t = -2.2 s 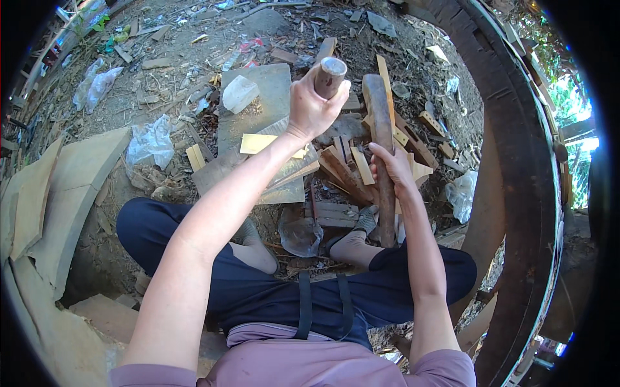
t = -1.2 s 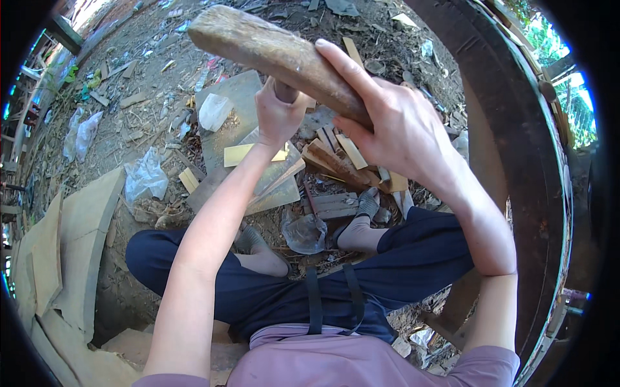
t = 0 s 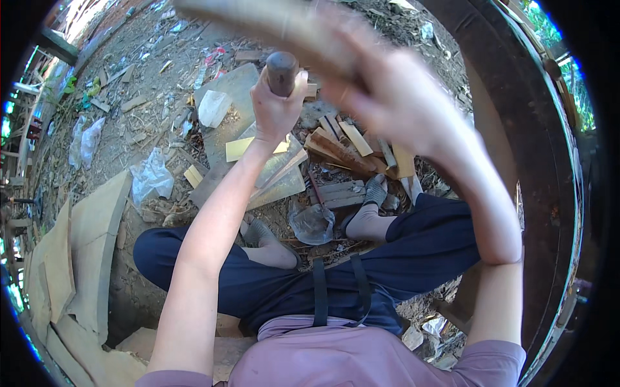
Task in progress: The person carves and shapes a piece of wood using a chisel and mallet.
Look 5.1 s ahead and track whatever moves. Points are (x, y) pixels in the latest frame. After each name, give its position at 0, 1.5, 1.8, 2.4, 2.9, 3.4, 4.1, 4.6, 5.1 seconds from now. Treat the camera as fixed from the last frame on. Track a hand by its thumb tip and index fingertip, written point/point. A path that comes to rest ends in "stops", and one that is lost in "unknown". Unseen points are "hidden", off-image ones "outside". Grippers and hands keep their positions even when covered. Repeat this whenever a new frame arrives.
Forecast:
wooden-handled chisel: (281, 77) (290, 94) (309, 93) (310, 101) (303, 99) (277, 86) (262, 117) (260, 89) (252, 91)
long wooden club mallet: (325, 48) (363, 156) (363, 156) (363, 156) (363, 156) (352, 138) (346, 128) (348, 108) (297, 71)
flat yellow wood strip: (252, 148) (252, 148) (259, 152) (260, 153) (260, 153) (266, 153) stops
left hand: (304, 79)/(294, 70) (273, 122)/(261, 102) (267, 162)/(259, 140) (268, 161)/(260, 142) (269, 161)/(260, 142) (269, 121)/(232, 74) (290, 95)/(266, 74) (289, 76)/(277, 86) (279, 75)/(270, 82)
right hand: (331, 88)/(328, 19) (280, 122)/(284, 110) (292, 105)/(297, 96) (297, 112)/(298, 100) (290, 113)/(291, 100) (267, 109)/(273, 94) (338, 142)/(349, 120) (339, 116)/(346, 97) (317, 102)/(315, 55)

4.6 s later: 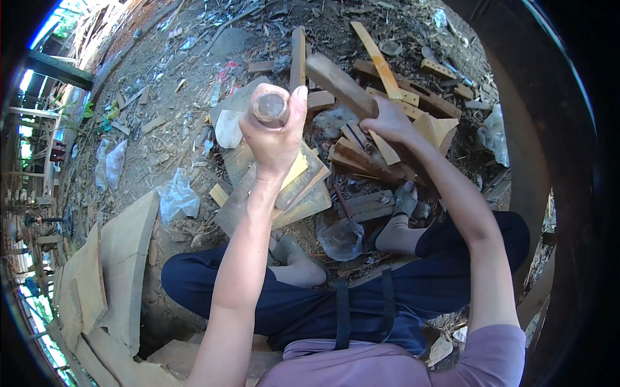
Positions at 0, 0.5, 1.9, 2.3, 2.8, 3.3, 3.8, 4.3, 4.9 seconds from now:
wooden-handled chisel: (270, 110) (262, 112) (259, 93) (248, 120) (266, 132) (257, 120) (254, 110) (249, 109) (257, 110)
long wooden club mallet: (373, 114) (295, 100) (390, 136) (390, 136) (390, 136) (390, 136) (390, 136) (390, 136) (382, 104)
left hand: (300, 92)/(288, 105) (289, 92)/(281, 100) (289, 75)/(281, 89) (235, 72)/(231, 94) (268, 89)/(262, 108) (271, 82)/(264, 101) (282, 82)/(278, 100) (276, 85)/(273, 102) (280, 88)/(277, 107)
right hand: (363, 124)/(370, 101) (326, 131)/(318, 73) (275, 210)/(268, 183) (275, 210)/(267, 184) (277, 206)/(263, 184) (276, 205)/(262, 185) (275, 207)/(263, 184) (389, 137)/(401, 124) (371, 108)/(378, 86)

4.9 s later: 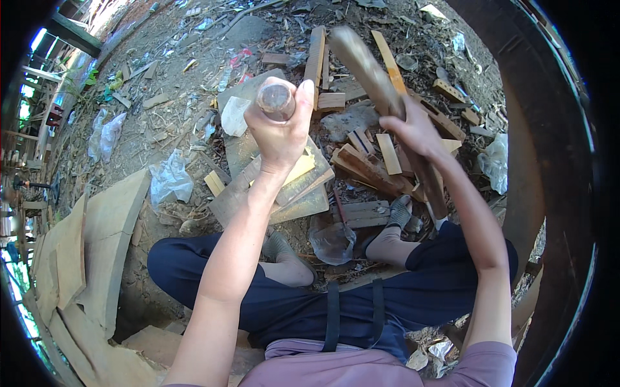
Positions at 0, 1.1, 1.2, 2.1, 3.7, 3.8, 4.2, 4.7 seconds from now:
wooden-handled chisel: (276, 102) (298, 110) (283, 116) (289, 73) (289, 125) (286, 123) (287, 104) (270, 95)
long wooden club mallet: (397, 116) (361, 124) (364, 132) (406, 154) stops
left hand: (304, 83)/(297, 101) (329, 92)/(321, 102) (312, 97)/(306, 104) (313, 59)/(307, 79) (293, 78)/(286, 97) (288, 75)/(282, 95) (308, 70)/(303, 88) (298, 76)/(292, 93)
right hand: (384, 118)/(393, 98) (373, 167)/(381, 79) (375, 152)/(374, 91) (271, 205)/(266, 179) unknown

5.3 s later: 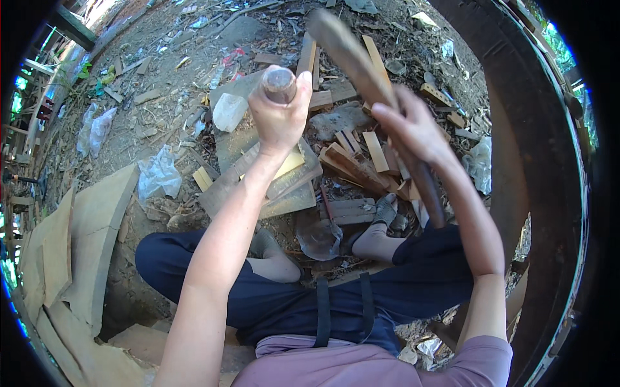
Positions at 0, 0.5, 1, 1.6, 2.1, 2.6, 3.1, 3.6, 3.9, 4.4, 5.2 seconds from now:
wooden-handled chisel: (279, 87) (275, 84) (280, 89) (266, 92) (251, 102) (262, 104) (270, 107) (269, 103) (270, 102) (269, 96) (270, 94)
long wooden club mallet: (387, 106) (402, 80) (385, 114) (385, 143) (385, 143) (385, 143) (385, 143) (385, 143) (385, 143) (385, 143) (372, 140)
flat yellow wood strip: (286, 164) (286, 164) (286, 164) (286, 164) (271, 167) (267, 161) stops
left hand: (305, 77)/(296, 92) (303, 76)/(292, 90) (300, 77)/(295, 90) (274, 54)/(271, 71) (243, 53)/(234, 75) (265, 59)/(253, 78) (285, 73)/(277, 87) (291, 73)/(283, 89) (294, 74)/(286, 90) (299, 80)/(290, 92) (299, 79)/(289, 91)
right hand: (377, 112)/(383, 98) (385, 98)/(380, 5) (363, 115)/(377, 76) (308, 190)/(296, 170) (245, 191)/(234, 177) (253, 192)/(245, 172) (253, 191)/(246, 171) (253, 192)/(246, 171) (253, 192)/(245, 171) (260, 194)/(252, 177) (370, 161)/(382, 144)

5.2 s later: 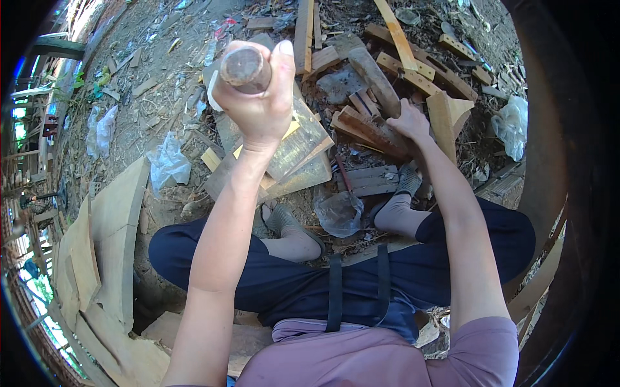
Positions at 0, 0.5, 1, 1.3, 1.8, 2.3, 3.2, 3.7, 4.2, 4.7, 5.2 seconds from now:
wooden-handled chisel: (246, 72) (263, 60) (235, 65) (210, 83) (194, 97) (207, 93) (218, 78) (208, 63) (215, 64) (223, 59) (210, 83)
long wooden club mallet: (389, 101) (443, 112) (412, 157) (385, 107) (370, 101) (390, 115) (390, 115) (390, 115) (395, 109) (302, 37) (369, 101)
flat yellow wood strip: (276, 135) (276, 135) (276, 135) (276, 135) (276, 135) (254, 148) (254, 149) (248, 155) stops
left hand: (280, 47)/(270, 63) (281, 47)/(272, 65) (250, 51)/(248, 69) (178, 51)/(185, 71) (162, 58)/(166, 79) (183, 51)/(182, 71) (213, 35)/(210, 50) (231, 40)/(225, 56) (241, 40)/(235, 56) (248, 40)/(242, 50) (182, 48)/(186, 68)
right hand: (389, 123)/(402, 104) (357, 48)/outside (287, 224)/outside (370, 104)/(391, 65) (360, 120)/(366, 94) (256, 176)/(239, 155) (255, 175)/(238, 156) (322, 121)/(325, 106) (390, 117)/(400, 104) (309, 68)/(329, 27) (354, 95)/(373, 82)

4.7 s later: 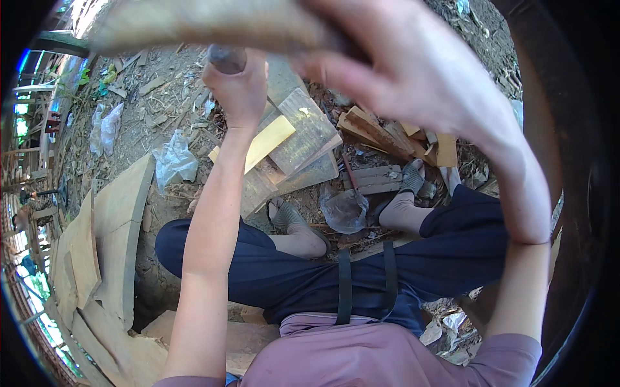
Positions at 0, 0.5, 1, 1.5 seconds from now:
wooden-handled chisel: (229, 60) (217, 82) (336, 49) (410, 72)
long wooden club mallet: (320, 34) (367, 101) (372, 109) (372, 109)
flat yellow wood strip: (265, 142) (265, 142) (257, 145) (253, 147)
left hand: (258, 40)/(251, 49) (195, 45)/(198, 64) (338, 20)/(327, 14) (266, 153)/(253, 134)
right hand: (320, 63)/(336, 28) (352, 96)/(370, 83) (339, 74)/(339, 58) (391, 111)/(390, 99)

